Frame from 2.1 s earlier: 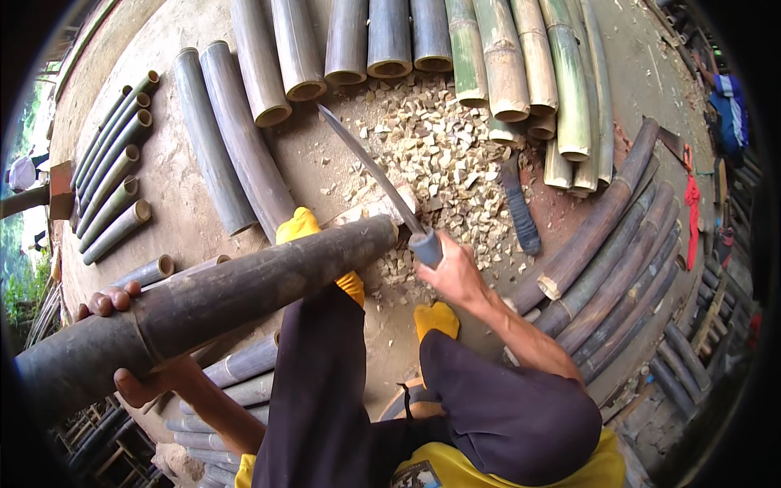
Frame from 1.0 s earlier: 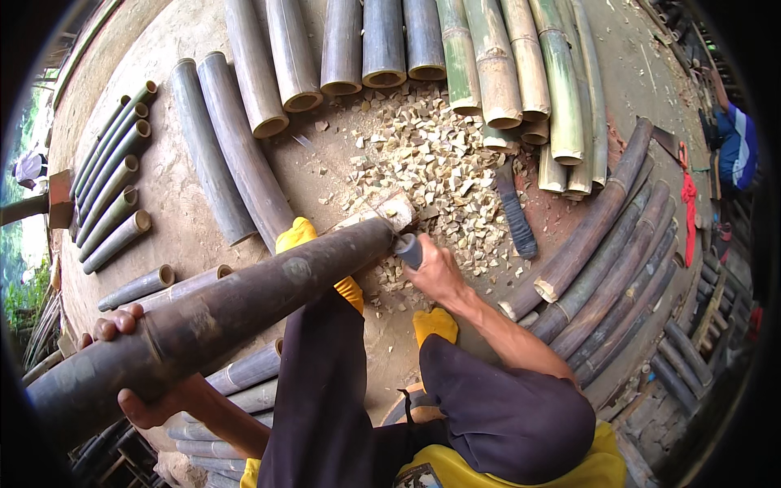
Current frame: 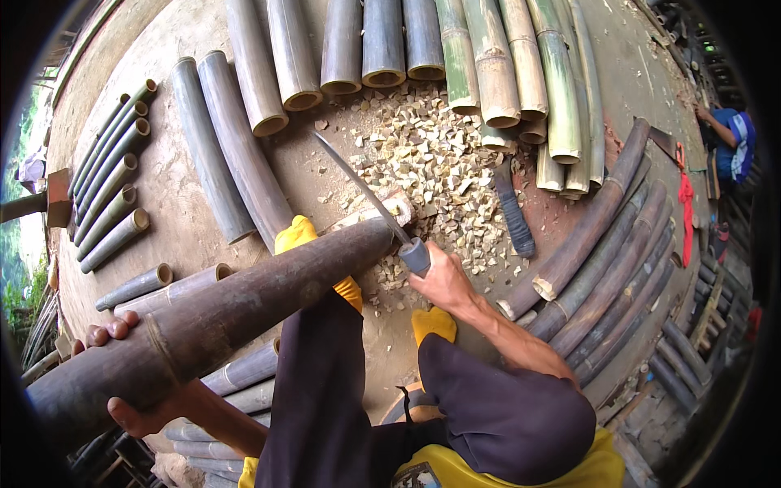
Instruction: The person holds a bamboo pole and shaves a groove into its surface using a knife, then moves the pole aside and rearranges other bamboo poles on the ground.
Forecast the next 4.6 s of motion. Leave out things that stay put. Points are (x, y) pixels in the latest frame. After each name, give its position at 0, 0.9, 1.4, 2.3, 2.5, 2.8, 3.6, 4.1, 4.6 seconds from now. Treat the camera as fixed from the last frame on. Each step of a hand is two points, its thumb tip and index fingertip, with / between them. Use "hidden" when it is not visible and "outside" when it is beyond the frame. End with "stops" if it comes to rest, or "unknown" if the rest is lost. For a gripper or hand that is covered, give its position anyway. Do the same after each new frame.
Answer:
long knife with grey handle: (381, 210) (386, 194) (382, 174) (389, 212) (393, 207) (401, 197) (388, 198) (388, 187) (380, 176)
thick dark bamboo pole: (214, 317) (207, 313) (214, 322) (295, 275) (259, 189) (116, 315) (193, 282) (203, 286) (194, 283)
left hand: (115, 404)/(83, 334) (93, 388)/(81, 328) (113, 413)/(86, 349) (262, 336)/(242, 309) (217, 320)/(188, 295) (40, 361)/(33, 294) (145, 301)/(136, 242) (164, 322)/(139, 251) (129, 295)/(137, 252)

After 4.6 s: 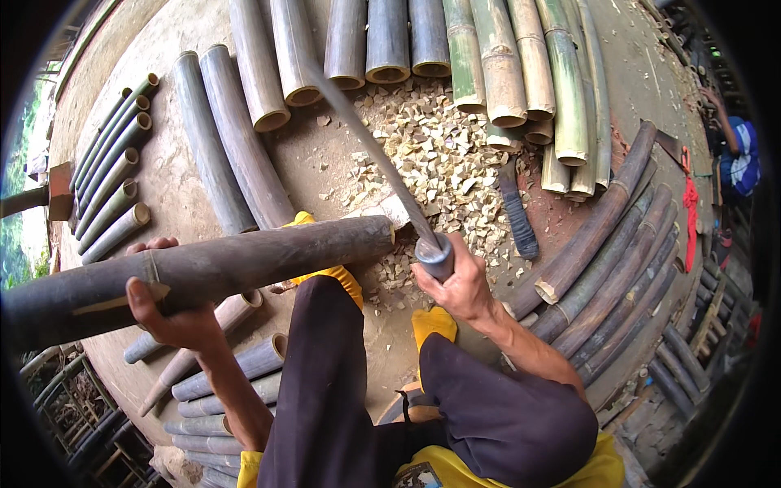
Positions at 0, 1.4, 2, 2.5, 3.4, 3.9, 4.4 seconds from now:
long knife with grey handle: (388, 171) (435, 147) (401, 205) (396, 202) (398, 186) (377, 176) (426, 138)
thick dark bamboo pole: (195, 274) (201, 282) (200, 273) (204, 288) (199, 281) (207, 295) (205, 297)
left hand: (129, 287)/(139, 242) (118, 312)/(122, 260) (114, 311)/(116, 253) (114, 333)/(110, 269) (103, 320)/(107, 266) (119, 353)/(104, 290) (125, 364)/(100, 287)

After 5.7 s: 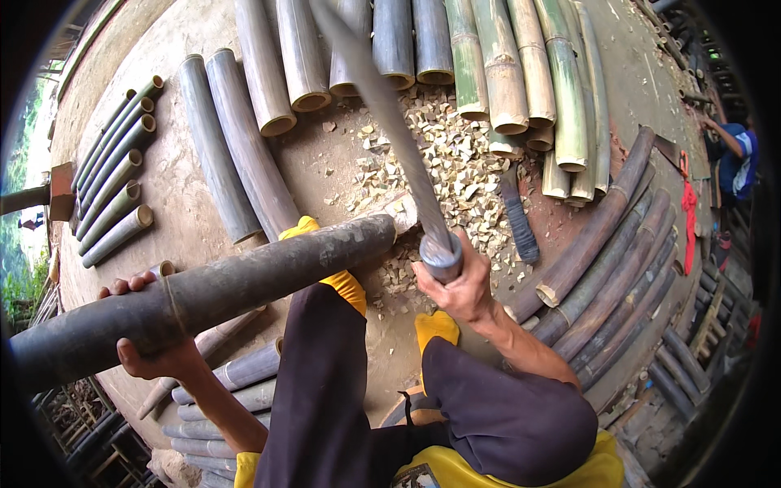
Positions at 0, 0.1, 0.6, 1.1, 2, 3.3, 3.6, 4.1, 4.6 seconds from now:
long knife with grey handle: (400, 140) (406, 182) (402, 198) (396, 204) (419, 248) stops
thick dark bamboo pole: (207, 296) (212, 292) (214, 293) (212, 301) (640, 315) hidden hidden hidden hidden
left hand: (120, 346)/(109, 283) (123, 348)/(108, 281) (129, 360)/(102, 280) (140, 377)/(115, 282) (271, 294)/(258, 266) (223, 363)/(216, 361) (223, 361)/(223, 361) stops
right hand: (420, 265)/(432, 246) (418, 266)/(430, 250) (424, 262)/(431, 250) (422, 273)/(429, 257) (578, 370)/(591, 367) (231, 268)/(221, 250) (174, 268)/(166, 247) (194, 250)/(184, 227) (154, 188)/(137, 175)

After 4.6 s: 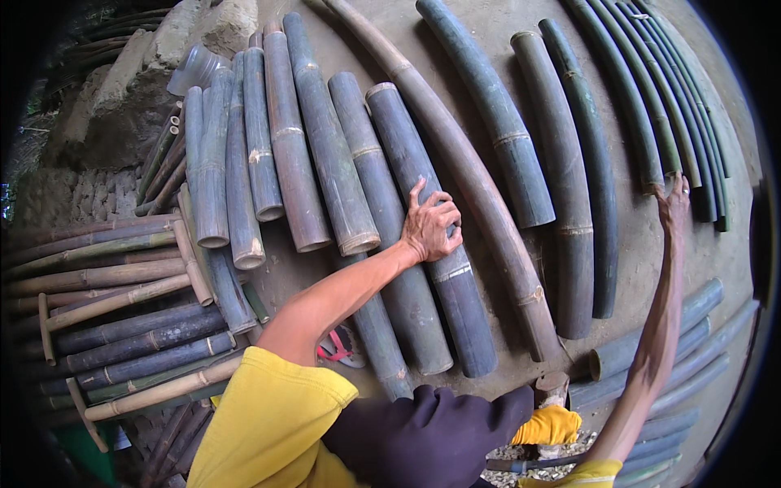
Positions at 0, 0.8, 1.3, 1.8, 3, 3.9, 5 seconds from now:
blue-grey bamboo pole: (627, 88) (595, 165) stops
olive-green bamboo pole: (649, 85) (649, 85) (642, 91) (633, 176) stops
brownish-grey bamboo pole: (670, 93) (670, 93) (670, 93) (671, 93) (645, 160) stops
dark blue bamboo pole: (686, 107) (686, 107) (686, 107) (686, 107) (677, 165) (664, 161) (664, 161)
dark purple bamboo pole: (696, 107) (696, 107) (696, 107) (696, 107) (696, 107) (700, 137) (684, 154)
smooth grey-brown bamboo pole: (708, 100) (708, 100) (708, 100) (708, 100) (708, 100) (708, 100) (743, 156)
left hand: (456, 232)/(454, 227) (450, 232)/(451, 227) (440, 232)/(441, 228) (443, 234)/(443, 228) (436, 231)/(437, 225) (564, 192)/(566, 163) (549, 195)/(546, 185)
right hand: (658, 185)/(677, 169) (647, 247)/(658, 239) (643, 175)/(661, 171) (678, 177)/(696, 175) (681, 264)/(688, 251) (703, 224)/(714, 200) (737, 199)/(747, 197)

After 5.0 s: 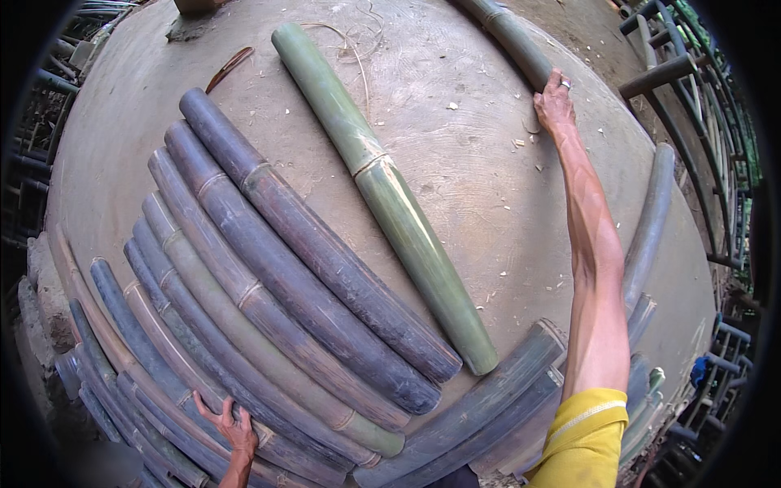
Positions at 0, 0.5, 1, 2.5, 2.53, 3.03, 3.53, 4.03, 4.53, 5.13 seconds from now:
green bamboo pole: (384, 189) (384, 189) (419, 204) (381, 384) (384, 394) outside (384, 470) (357, 433) outside outside
smooth grey-brown bamboo pole: (504, 30) (515, 65) (486, 275) outside outside outside outside outside outside outside
left hand: (238, 407)/(232, 399) (241, 397)/(233, 390) (246, 389)/(234, 377) (313, 459)/(318, 453) (312, 459)/(317, 453) (314, 442)/(319, 435) (297, 423)/(297, 400) (346, 471)/(337, 447) outside outside
right hand: (540, 93)/(559, 73) (542, 154)/(562, 130) (501, 334)/(506, 293) (424, 439)/(428, 429) (422, 447)/(426, 438) outside outside outside outside outside

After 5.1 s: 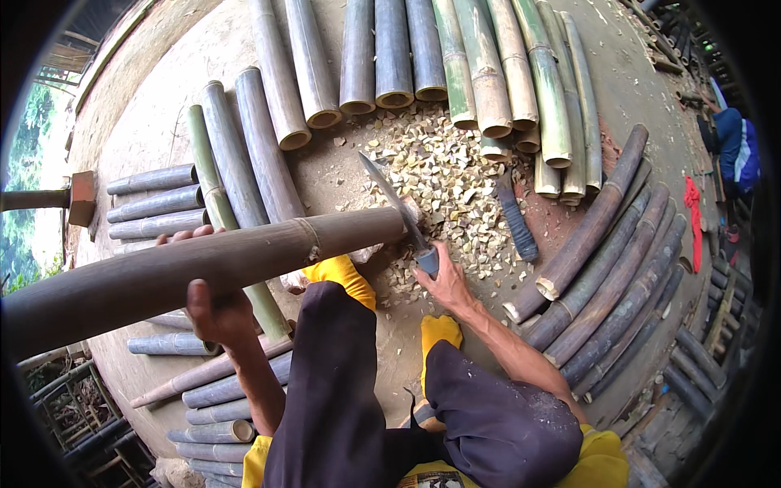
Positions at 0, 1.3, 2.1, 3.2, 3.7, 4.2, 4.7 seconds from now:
long knife with grey handle: (404, 213) (397, 170) (407, 168) (397, 205) (377, 181) (395, 166) (388, 201)
smooth grey-brown bamboo pole: (201, 268) (235, 272) (234, 282) (241, 293) (237, 305) (223, 277) (234, 284)
left hand: (190, 287)/(166, 236) (202, 317)/(160, 229) (210, 349)/(162, 255) (188, 359)/(142, 277) (199, 380)/(142, 289) (142, 316)/(123, 262) (177, 356)/(130, 267)
right hand: (421, 270)/(435, 254) (414, 258)/(433, 238) (419, 256)/(435, 242) (425, 262)/(435, 247) (409, 261)/(420, 242) (412, 258)/(431, 239) (417, 254)/(427, 241)

